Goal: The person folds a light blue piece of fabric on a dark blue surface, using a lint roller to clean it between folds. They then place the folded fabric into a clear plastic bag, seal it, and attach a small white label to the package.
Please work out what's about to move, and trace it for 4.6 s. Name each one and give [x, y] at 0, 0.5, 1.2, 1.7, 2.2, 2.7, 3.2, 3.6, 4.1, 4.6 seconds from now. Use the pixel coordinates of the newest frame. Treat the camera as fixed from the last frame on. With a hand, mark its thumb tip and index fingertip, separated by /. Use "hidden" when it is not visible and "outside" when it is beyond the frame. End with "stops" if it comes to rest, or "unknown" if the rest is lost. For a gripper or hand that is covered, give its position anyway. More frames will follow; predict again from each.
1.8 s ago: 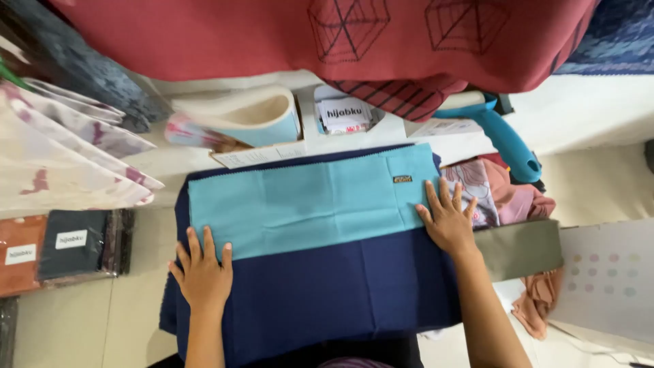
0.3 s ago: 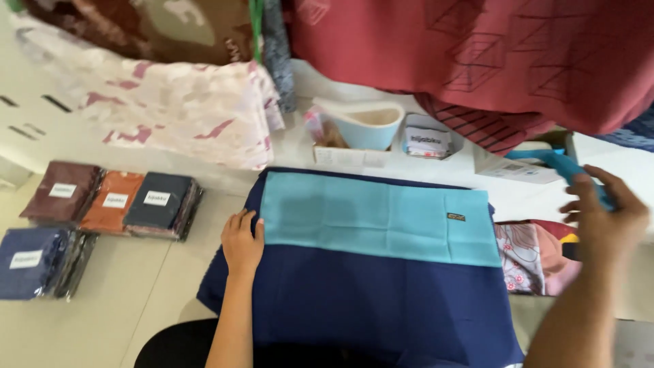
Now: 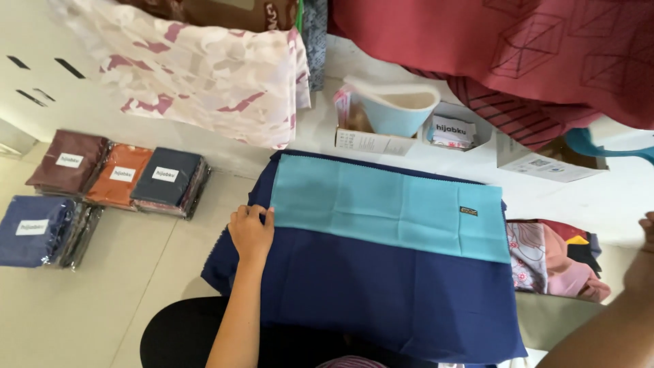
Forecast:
blue-handled lint roller: [618, 148] [464, 239] [347, 219] [397, 224] [400, 218] [527, 241] [366, 194] [487, 211] [468, 221] [463, 250]
left hand: [271, 211]/[264, 215] [276, 207]/[269, 199] [307, 193]/[303, 179] [307, 197]/[303, 175] [306, 195]/[302, 174] [307, 196]/[300, 176] [323, 189]/[318, 170] stops
right hand: outside/[652, 202] [513, 258]/[506, 238] [353, 225]/[349, 209] [392, 216]/[410, 230] [391, 211]/[413, 224] [523, 234]/[547, 258] [361, 182]/[382, 199] [494, 206]/[503, 214] [487, 224]/[492, 237] [473, 243]/[482, 257]

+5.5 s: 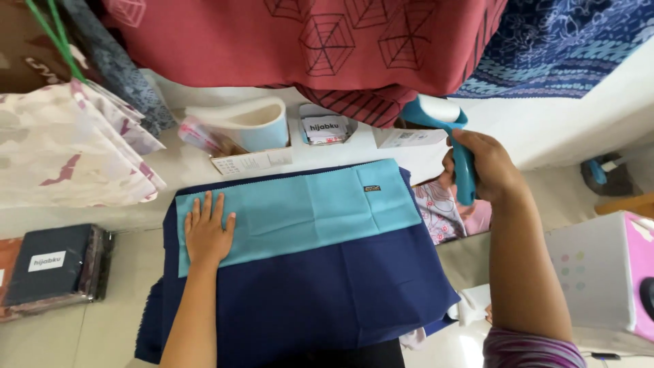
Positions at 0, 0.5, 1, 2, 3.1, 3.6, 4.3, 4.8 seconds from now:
light blue fabric: [305, 213] [305, 213] [297, 215] [314, 266] [308, 258] [308, 258] [308, 258] [314, 252]
blue-handled lint roller: [455, 138] [437, 143] stops
left hand: [233, 214]/[221, 196] [230, 224]/[218, 213] [192, 275]/[192, 263] [163, 253]/[160, 250] [253, 272]/[228, 253] [248, 263]/[221, 246] [193, 286]/[167, 286] [203, 286]/[194, 297]
right hand: [460, 131]/[450, 142] [445, 181]/[444, 195] [401, 230]/[398, 223] [422, 191]/[430, 195] [342, 240]/[345, 216] [355, 234]/[360, 209] [351, 218]/[355, 199] [269, 242]/[266, 222]

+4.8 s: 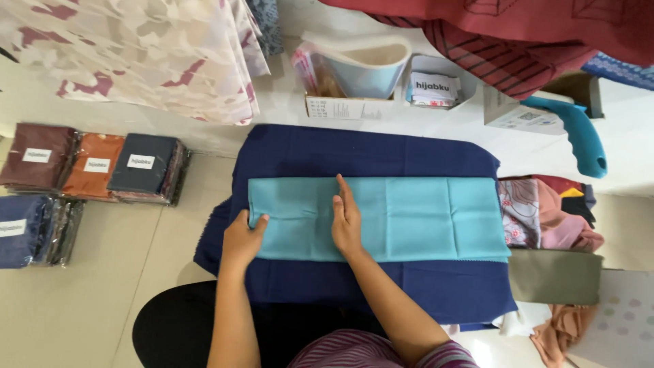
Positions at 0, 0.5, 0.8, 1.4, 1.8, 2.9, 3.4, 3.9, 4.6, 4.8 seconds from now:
light blue fabric: [376, 218] [434, 221] [443, 220] [438, 223] [428, 223] [437, 227] [431, 225] [440, 228] [451, 225] [454, 222]
left hand: [267, 219]/[257, 227] [401, 210]/[396, 201] [486, 214]/[486, 208] [433, 222]/[432, 193] [433, 231]/[429, 194] [414, 212]/[415, 185] [385, 190]/[376, 182] [381, 188]/[377, 185] [392, 179]/[385, 177] [390, 179]/[385, 176]
right hand: [337, 196]/[338, 176] [407, 197]/[399, 170] [495, 208]/[468, 179] [503, 217]/[472, 201] [481, 224]/[497, 195] [450, 220]/[461, 195] [425, 241]/[451, 209] [394, 281]/[393, 247] [389, 251]/[388, 231] [396, 251]/[394, 233]

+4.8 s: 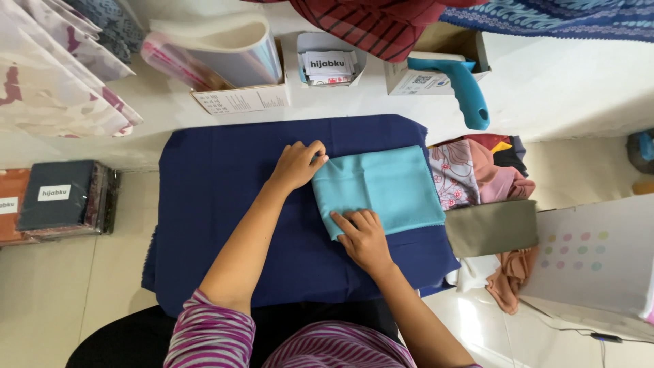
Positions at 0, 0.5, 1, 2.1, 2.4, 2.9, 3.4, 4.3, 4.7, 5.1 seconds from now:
blue-handled lint roller: [462, 82] [462, 82] [462, 82] [459, 62] [445, 171] [371, 170] [411, 238] [435, 207] [469, 217] [431, 223]
left hand: [324, 160]/[319, 158] [316, 161]/[314, 150] [345, 191]/[339, 169] [358, 204]/[338, 170] [344, 194]/[336, 168] [338, 197]/[328, 172] [342, 198]/[330, 171] [365, 214]/[343, 173] stops
right hand: [335, 230]/[332, 213] [324, 247]/[330, 246] [358, 196]/[355, 176] [456, 84]/[467, 57] [456, 217]/[466, 187] [374, 179]/[379, 161] [416, 258]/[419, 235] [439, 224]/[441, 206] [479, 233]/[478, 217] [444, 237]/[435, 220]

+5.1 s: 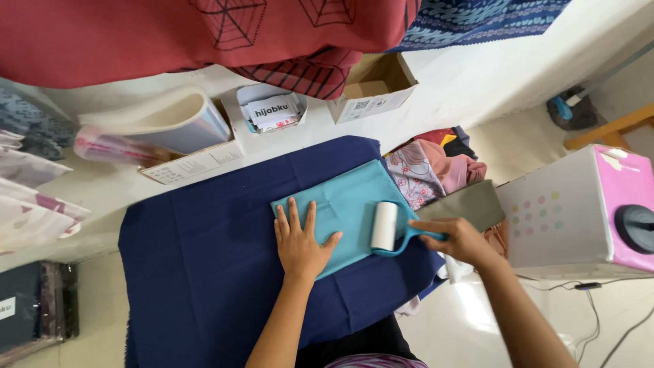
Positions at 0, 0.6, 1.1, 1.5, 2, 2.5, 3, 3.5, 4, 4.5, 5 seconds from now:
blue-handled lint roller: [407, 230] [352, 221] [399, 194] [376, 190] [364, 180] [404, 163] [366, 210] [429, 183] [387, 221] [437, 195] [429, 81]
left hand: [341, 234]/[311, 203] [312, 224]/[302, 202] stops
right hand: [422, 241]/[410, 227] [361, 228]/[353, 217] [407, 201]/[397, 189] [376, 184]/[368, 171] [368, 162]/[386, 164] [407, 142]/[425, 152] [368, 189]/[388, 195] [435, 167]/[449, 173] [392, 201]/[415, 206] [448, 175]/[471, 186] [450, 87]/[448, 105]

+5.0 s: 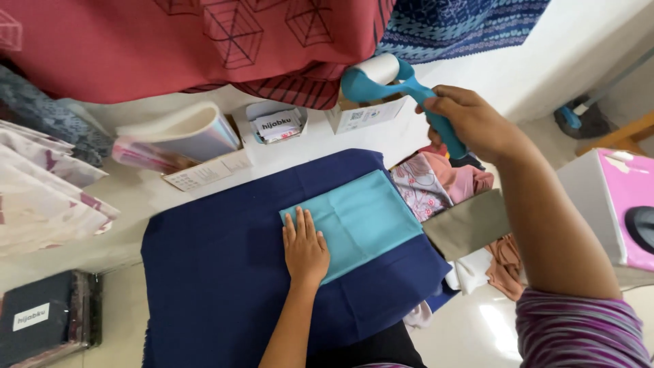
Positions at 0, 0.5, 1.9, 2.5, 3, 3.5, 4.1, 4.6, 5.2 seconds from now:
light blue fabric: [354, 224] [354, 224] [363, 222] [274, 269] [258, 299] [265, 293] [273, 269] [273, 266] [270, 271]
blue-handled lint roller: [409, 92] [388, 110] [382, 108] stops
left hand: [318, 233]/[306, 212] [317, 234]/[305, 213] [308, 197]/[317, 196] [198, 301]/[215, 290] outside/[213, 353] [226, 293]/[241, 303] [236, 275]/[231, 282] [234, 257]/[226, 265] [250, 260]/[248, 247]
right hand: [428, 96]/[429, 112] [386, 109]/[389, 106] [339, 273]/[338, 231] [306, 315]/[267, 288] [313, 349]/[252, 340] [330, 337]/[266, 330] [295, 268]/[306, 266] [302, 248]/[308, 246] [285, 264]/[279, 245]

